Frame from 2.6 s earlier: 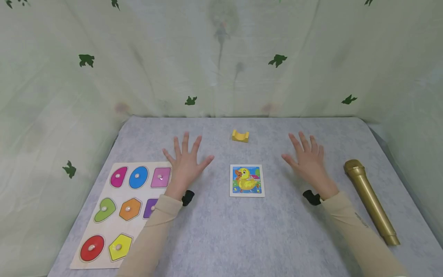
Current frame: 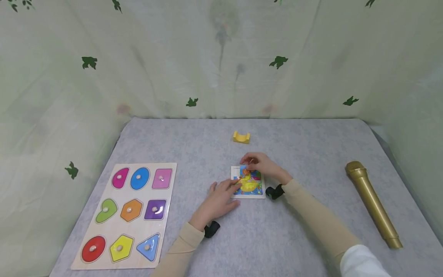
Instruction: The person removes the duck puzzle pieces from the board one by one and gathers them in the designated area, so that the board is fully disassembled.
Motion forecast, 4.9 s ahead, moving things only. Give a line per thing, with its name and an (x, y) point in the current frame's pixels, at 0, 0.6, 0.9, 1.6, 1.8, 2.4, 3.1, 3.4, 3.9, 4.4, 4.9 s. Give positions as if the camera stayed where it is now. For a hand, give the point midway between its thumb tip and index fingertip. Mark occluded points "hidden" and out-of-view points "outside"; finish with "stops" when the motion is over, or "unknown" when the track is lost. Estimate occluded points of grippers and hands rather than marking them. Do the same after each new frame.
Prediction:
blue corner puzzle piece with orange beak: (244, 169) (275, 164) stops
puzzle piece with duck head: (248, 175) (248, 175) (248, 175) (248, 175) (248, 175) (248, 175) (246, 174) (246, 173) (247, 171) (276, 161) (289, 167)
right hand: (237, 165) (270, 159) (270, 161) (252, 165) (244, 169) (240, 172) (240, 172) (239, 170) (240, 167) (269, 157) (283, 163)

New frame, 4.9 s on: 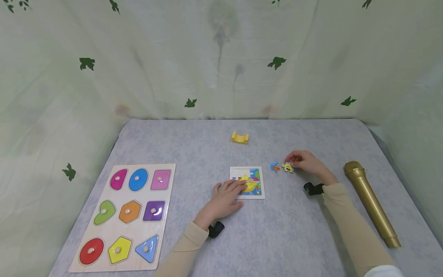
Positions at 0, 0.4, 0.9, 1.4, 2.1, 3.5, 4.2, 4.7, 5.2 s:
blue and green corner puzzle piece: (255, 173) (255, 173) (255, 173) (255, 173) (256, 172) (299, 166) stops
right hand: (282, 163) (279, 163) (266, 165) (246, 174) (247, 172) (291, 163) (289, 164) (269, 163) (250, 180)

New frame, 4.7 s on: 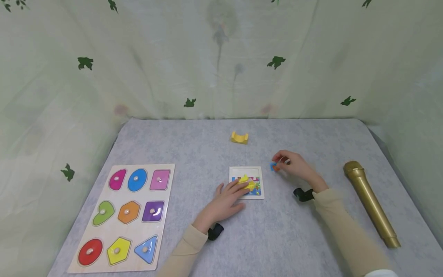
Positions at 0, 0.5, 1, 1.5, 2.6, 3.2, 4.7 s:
pink puzzle piece with duck tail: (256, 182) (256, 182) (256, 182) (255, 181) (300, 179) stops
right hand: (268, 163) (249, 180) (250, 180) (249, 179) (293, 175) (292, 176) (241, 180)

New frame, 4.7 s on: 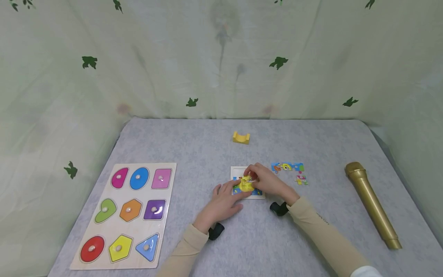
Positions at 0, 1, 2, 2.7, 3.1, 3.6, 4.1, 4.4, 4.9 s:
yellow puzzle piece with duck body: (247, 182) (275, 175) (288, 177) stops
blue puzzle piece with duck chest: (236, 178) (236, 178) (236, 178) (236, 178) (236, 178) (237, 181) (241, 177) (256, 175) (278, 177)
left hand: (240, 199) (240, 198) (240, 198) (231, 197) stops
right hand: (242, 180) (268, 170) (282, 173) (256, 176) (237, 181) (233, 179) (236, 176) (251, 171) (272, 173)

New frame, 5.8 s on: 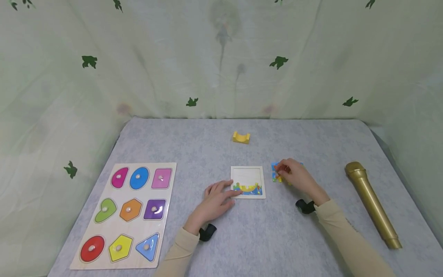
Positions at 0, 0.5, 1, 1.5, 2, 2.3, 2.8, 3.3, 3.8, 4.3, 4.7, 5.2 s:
corner puzzle piece with water and reeds: (258, 190) (258, 190) (256, 190) (257, 189) (294, 190) (304, 193) stops
puzzle piece with duck belly and water: (248, 190) (248, 190) (248, 190) (248, 190) (248, 190) (248, 190) (248, 190) (248, 190) (248, 190) (247, 189) (253, 188) (284, 186)
left hand: (231, 196) (242, 200) (242, 200) unknown
right hand: (271, 172) (257, 183) (251, 187) (252, 186) (286, 185) (296, 188) (297, 189) (268, 186) (244, 188) (241, 188) (246, 185) (277, 183)

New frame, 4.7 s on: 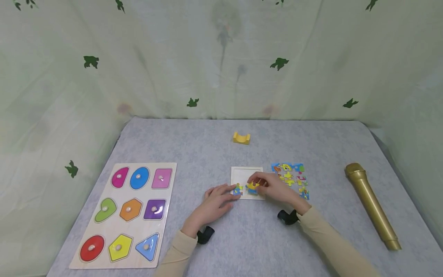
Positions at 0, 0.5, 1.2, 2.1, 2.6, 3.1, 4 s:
puzzle piece with duck belly and water: (253, 189) (284, 187) (291, 192) (291, 192) (292, 192) (292, 192) hidden
blue corner puzzle piece with green and purple spots: (237, 191) (237, 191) (237, 191) (237, 191) (237, 191) (237, 190) (271, 186)
right hand: (246, 186) (277, 184) (283, 188) (250, 182) (239, 188) (231, 189) (263, 182)

